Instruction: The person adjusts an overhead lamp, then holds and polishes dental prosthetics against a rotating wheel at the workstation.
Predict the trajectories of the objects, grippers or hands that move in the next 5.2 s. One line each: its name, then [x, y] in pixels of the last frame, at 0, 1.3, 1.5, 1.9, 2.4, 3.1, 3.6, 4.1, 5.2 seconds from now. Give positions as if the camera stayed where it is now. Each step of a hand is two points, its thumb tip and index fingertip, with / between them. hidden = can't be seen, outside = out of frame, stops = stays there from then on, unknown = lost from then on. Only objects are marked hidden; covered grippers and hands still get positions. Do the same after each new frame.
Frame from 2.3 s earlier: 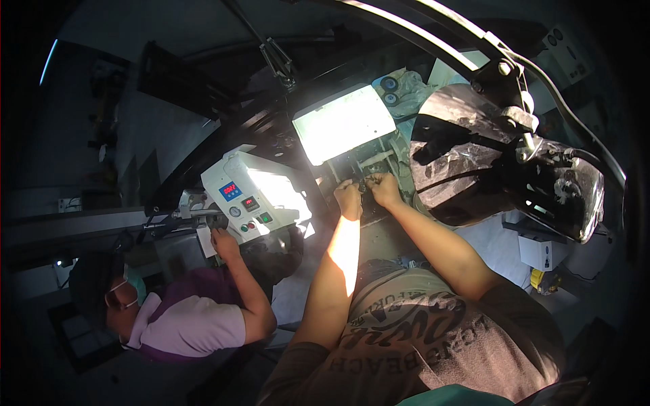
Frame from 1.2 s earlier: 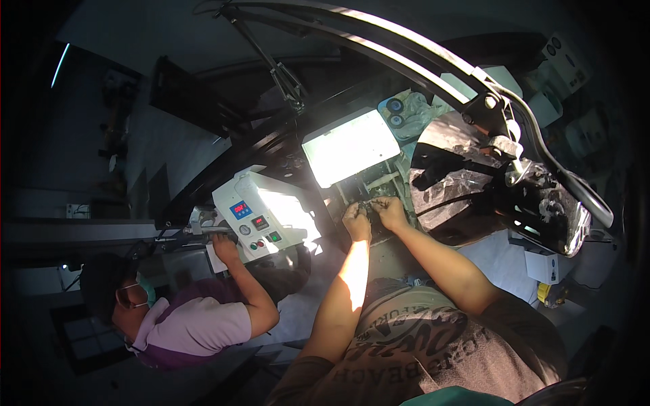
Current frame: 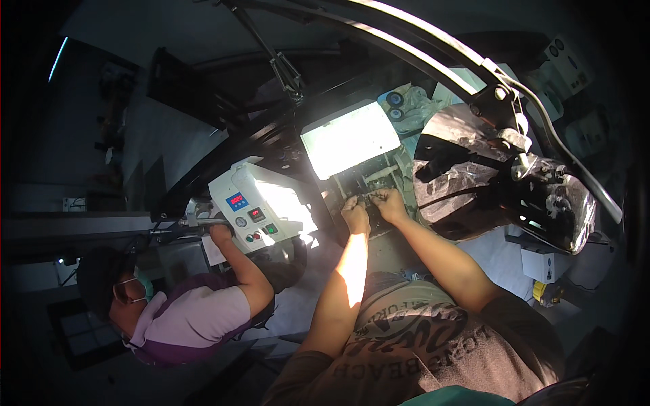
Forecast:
right hand: [375, 195]/[374, 193] [372, 191]/[371, 191] [373, 191]/[373, 192] [373, 194]/[372, 194] [374, 192]/[373, 192] [370, 211]/[373, 191] [372, 228]/[377, 215] [382, 231]/[375, 216] [382, 230]/[379, 225]

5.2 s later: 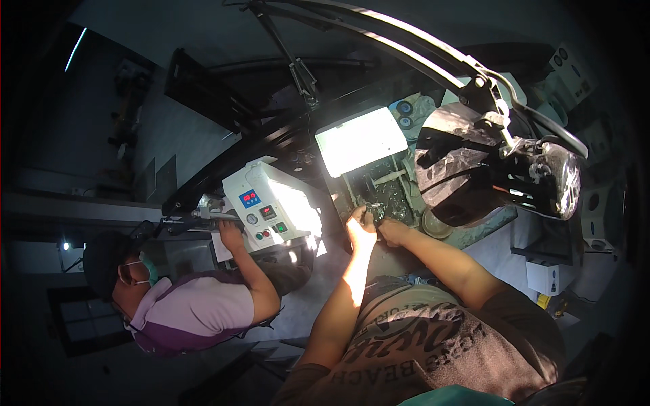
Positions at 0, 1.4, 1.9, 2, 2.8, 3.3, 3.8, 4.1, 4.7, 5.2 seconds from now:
right hand: [389, 236]/[385, 231] [382, 235]/[369, 217] [383, 239]/[378, 231] [383, 239]/[379, 232] [380, 219]/[386, 198] [387, 214]/[387, 212] [380, 208]/[376, 193] [376, 214]/[372, 197] [383, 193]/[385, 179] [374, 223]/[376, 219]

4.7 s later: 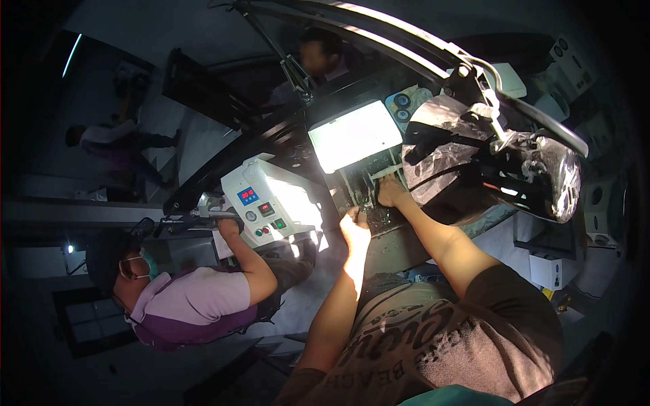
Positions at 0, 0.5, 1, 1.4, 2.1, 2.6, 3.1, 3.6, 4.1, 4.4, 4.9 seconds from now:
small dental prosthetic: [363, 209] [365, 209] [366, 208] [364, 206] [362, 209] [367, 203] [372, 196] [371, 203] [372, 195] [372, 195] [365, 205]
left hand: [361, 211]/[358, 207] [363, 210]/[361, 205] [362, 210]/[359, 205] [361, 208]/[358, 203] [358, 209]/[357, 204] [364, 201]/[365, 198] [365, 196]/[367, 189] [366, 203]/[367, 198] [365, 193]/[366, 190] [363, 192]/[364, 191] [363, 202]/[363, 197]
right hand: [380, 189]/[382, 174] [372, 219]/[374, 215] [368, 223]/[363, 216] [376, 223]/[373, 221] [383, 200]/[381, 196] [378, 200]/[375, 192] [383, 190]/[380, 183] [381, 206]/[376, 191] [379, 193]/[377, 187] [378, 194]/[377, 188] [375, 231]/[374, 217]

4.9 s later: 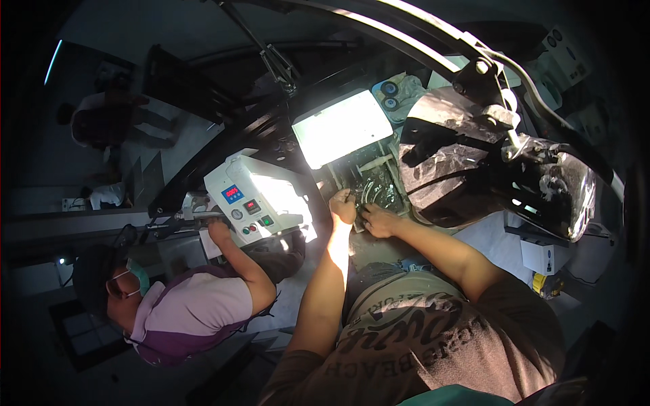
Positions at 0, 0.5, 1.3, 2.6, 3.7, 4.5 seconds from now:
right hand: [364, 223]/[362, 208] [372, 192]/[364, 182] [365, 184]/[364, 180] [367, 189]/[368, 179] [368, 182]/[364, 175] [368, 215]/[372, 208]

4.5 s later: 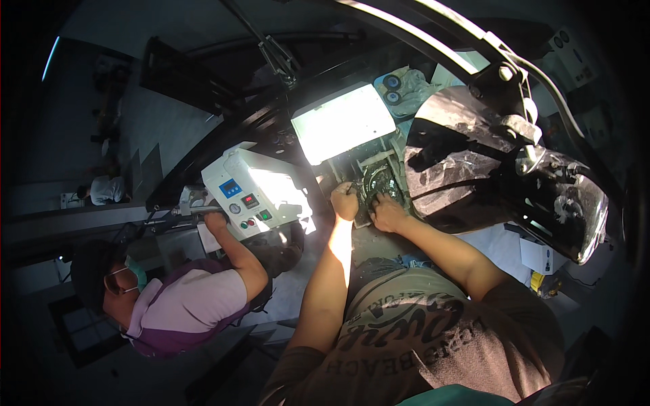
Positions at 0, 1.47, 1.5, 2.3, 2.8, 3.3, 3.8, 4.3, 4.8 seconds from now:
small dental prosthetic: [354, 188] [361, 180] [362, 180] [354, 190] [363, 186] [363, 182] [366, 180] [361, 184] [369, 181]
left hand: [351, 186]/[352, 182] [358, 182]/[356, 176] [357, 182]/[355, 176] [348, 191]/[350, 182] [357, 185]/[360, 183] [357, 176]/[355, 179] [357, 174]/[357, 175] [356, 176]/[356, 176] [357, 180]/[357, 179]
right hand: [370, 210]/[374, 202] [369, 174]/[368, 170] [369, 175]/[368, 171] [370, 195]/[366, 182] [373, 182]/[369, 180] [373, 172]/[372, 171] [372, 172]/[370, 173] [371, 175]/[369, 173] [370, 179]/[367, 177]

